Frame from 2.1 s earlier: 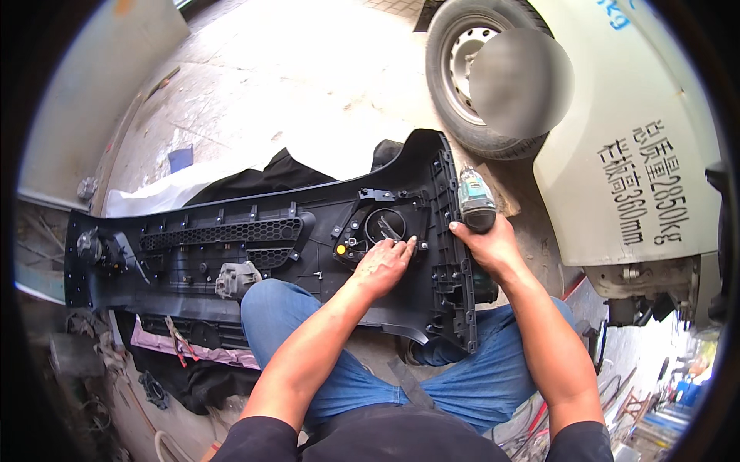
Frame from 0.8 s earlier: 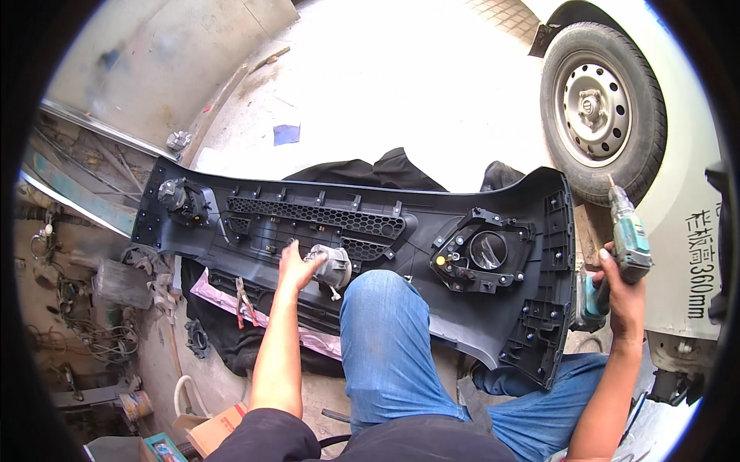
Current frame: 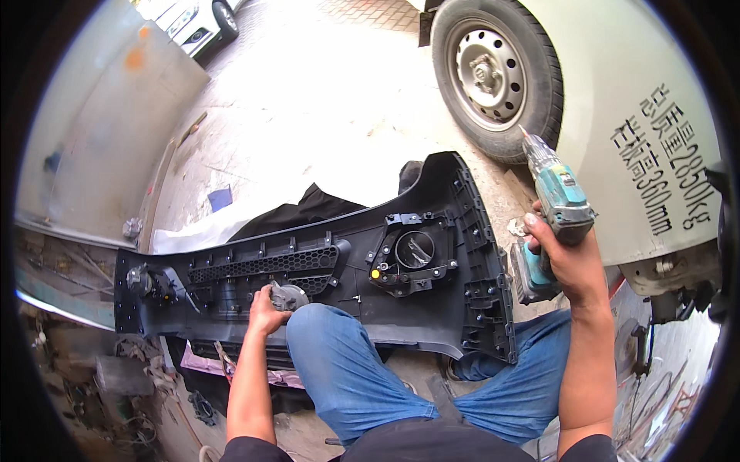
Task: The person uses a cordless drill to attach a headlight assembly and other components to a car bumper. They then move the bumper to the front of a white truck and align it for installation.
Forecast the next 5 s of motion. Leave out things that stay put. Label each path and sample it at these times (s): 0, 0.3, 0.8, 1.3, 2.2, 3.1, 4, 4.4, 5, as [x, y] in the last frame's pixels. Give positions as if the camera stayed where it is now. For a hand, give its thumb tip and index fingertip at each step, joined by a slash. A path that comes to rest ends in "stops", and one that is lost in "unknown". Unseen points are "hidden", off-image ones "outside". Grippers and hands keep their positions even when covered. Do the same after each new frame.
teal cordless drill: [560, 199] [551, 193] [539, 195] [521, 196] [516, 200] [505, 207] [498, 211] [498, 210] [488, 216]
grey round headlight assembly: [287, 297] [315, 244] [412, 252] [411, 243] [420, 245] [424, 253] [416, 249] [414, 240] [419, 239]
left hand: [292, 315]/[269, 284] [301, 272]/[303, 222] [386, 260]/[428, 238] [402, 271]/[406, 208] [429, 263]/[407, 215] [409, 279]/[426, 227] [392, 266]/[422, 222] [421, 259]/[397, 211] [435, 255]/[401, 226]
right hand: [529, 221]/[536, 213] [520, 219]/[530, 211] [519, 222]/[531, 204] [516, 234]/[524, 205] [510, 232]/[519, 206] [508, 245]/[517, 213] [506, 252]/[513, 219] [505, 251]/[513, 219] [499, 256]/[510, 229]

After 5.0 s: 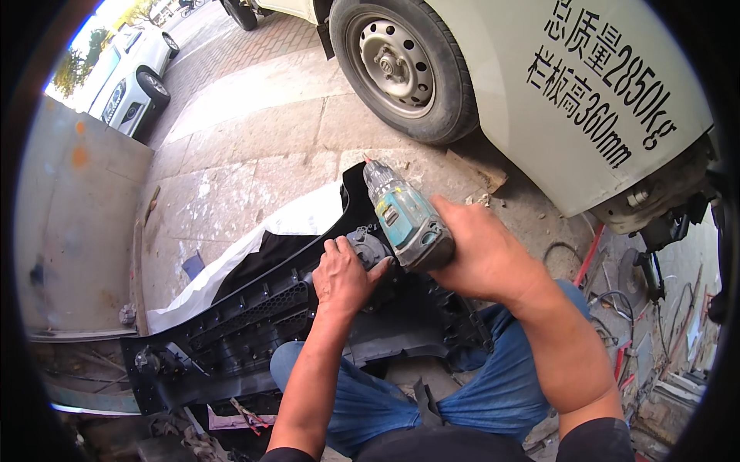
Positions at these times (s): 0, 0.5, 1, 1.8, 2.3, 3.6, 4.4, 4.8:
teal cordless drill: [405, 219] [429, 214] [438, 197] [438, 205] [435, 212] [431, 223] [432, 218] [427, 221]
left hand: [386, 265]/[344, 248] [341, 280]/[316, 258] [356, 273]/[333, 257] [389, 263]/[344, 237] [392, 267]/[348, 238] [391, 263]/[345, 234] [368, 288]/[334, 253] [378, 293]/[339, 259]

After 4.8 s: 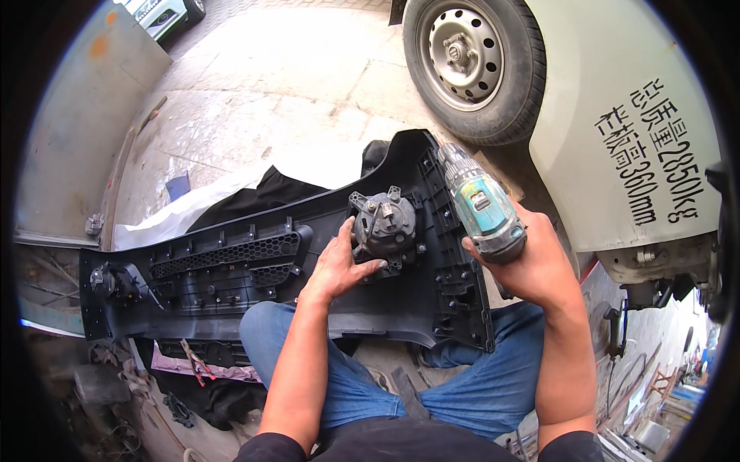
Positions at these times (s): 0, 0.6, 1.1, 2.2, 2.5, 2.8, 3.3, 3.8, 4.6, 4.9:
teal cordless drill: [482, 208] [480, 214] [477, 213] [548, 177] [542, 186] [472, 244] [438, 266] [436, 270] [454, 284] [448, 282]
small metal screw: hidden hidden hidden hidden [310, 256] [350, 245] [351, 244] [358, 246] [401, 270] [404, 268]
left hand: [382, 265]/[349, 220] [384, 247]/[360, 205] [375, 249]/[357, 207] [315, 285]/[313, 281] [316, 269]/[314, 262] [335, 247]/[338, 241] [337, 247]/[340, 240] [345, 248]/[348, 243] [396, 271]/[407, 270] [403, 270]/[411, 267]
right hand: [473, 246]/[481, 205] [472, 249]/[480, 208] [470, 250]/[478, 208] [510, 204]/[508, 187] [504, 217]/[501, 199] [450, 291]/[443, 252] [422, 308]/[420, 284] [420, 314]/[424, 298] [440, 305]/[439, 314] [431, 301]/[435, 311]

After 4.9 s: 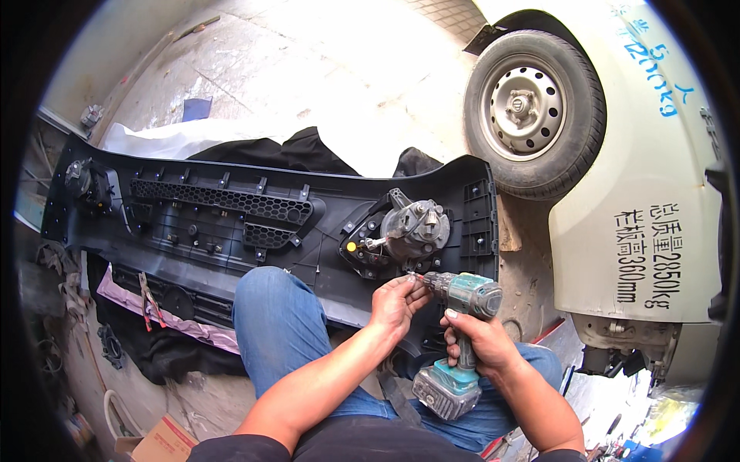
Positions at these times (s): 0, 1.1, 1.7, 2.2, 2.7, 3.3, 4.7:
teal cordless drill: [467, 300] [466, 273] [462, 271] [460, 273] [459, 273] [456, 275] [452, 275]
left hand: [411, 277]/[420, 277] [432, 233]/[419, 197] [431, 234]/[420, 200] [431, 234]/[420, 202] [431, 235]/[421, 202] [430, 235]/[420, 201] [307, 267]/[304, 259]
right hand: [449, 313]/[445, 323] [447, 295]/[454, 305] [443, 299]/[448, 301] [439, 301]/[446, 300] [438, 303]/[441, 296] [436, 300]/[440, 297] [434, 293]/[441, 320]

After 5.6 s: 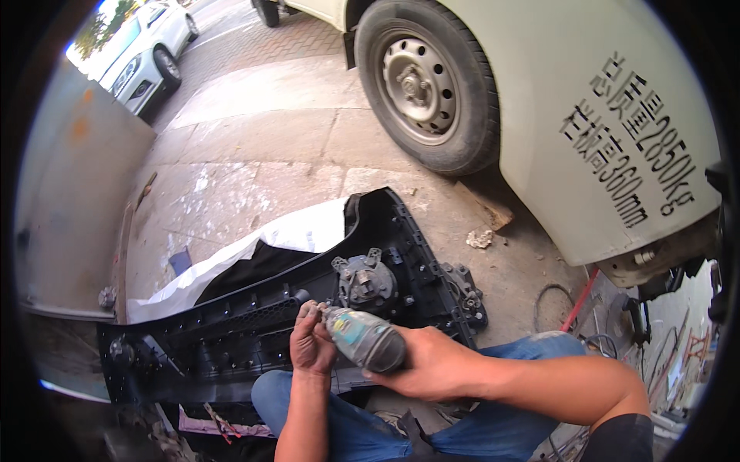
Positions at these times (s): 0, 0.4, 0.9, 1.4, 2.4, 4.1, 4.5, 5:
teal cordless drill: [363, 338] [391, 310] [407, 262] [409, 240] [398, 236] [387, 236] stops
small metal screw: [317, 306] [330, 300] [343, 257] [367, 242] hidden hidden hidden hidden
left hand: [313, 311]/[311, 302] [317, 302]/[317, 297] [340, 256]/[341, 250] [365, 244]/[369, 243] [368, 247]/[368, 246] [373, 248]/[367, 250] [368, 243]/[368, 243] [293, 345]/[292, 346]
right hand: [369, 376]/[374, 348] [381, 354]/[380, 340] [389, 286]/[393, 298] [386, 250]/[395, 271] [377, 242]/[383, 265] [366, 244]/[380, 268] [364, 249]/[379, 267] [366, 252]/[381, 266]

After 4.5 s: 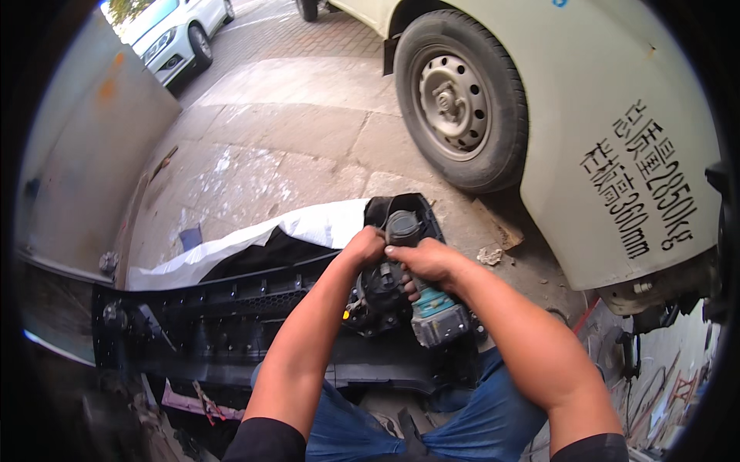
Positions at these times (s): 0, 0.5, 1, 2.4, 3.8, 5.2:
teal cordless drill: [406, 238] [410, 239] [412, 236] [380, 262] [391, 252] [373, 228]
small metal screw: hidden [309, 353] hidden [330, 269] [340, 264] [354, 256]
left hand: [385, 245]/[385, 245] [295, 334]/[294, 336] [309, 351]/[310, 346] [321, 270]/[322, 265] [338, 262]/[338, 258] [360, 278]/[357, 251]
right hand: [386, 248]/[397, 268] [390, 250]/[400, 266] [396, 250]/[410, 265] [376, 286]/[380, 295] [389, 270]/[383, 286] [361, 232]/[374, 259]

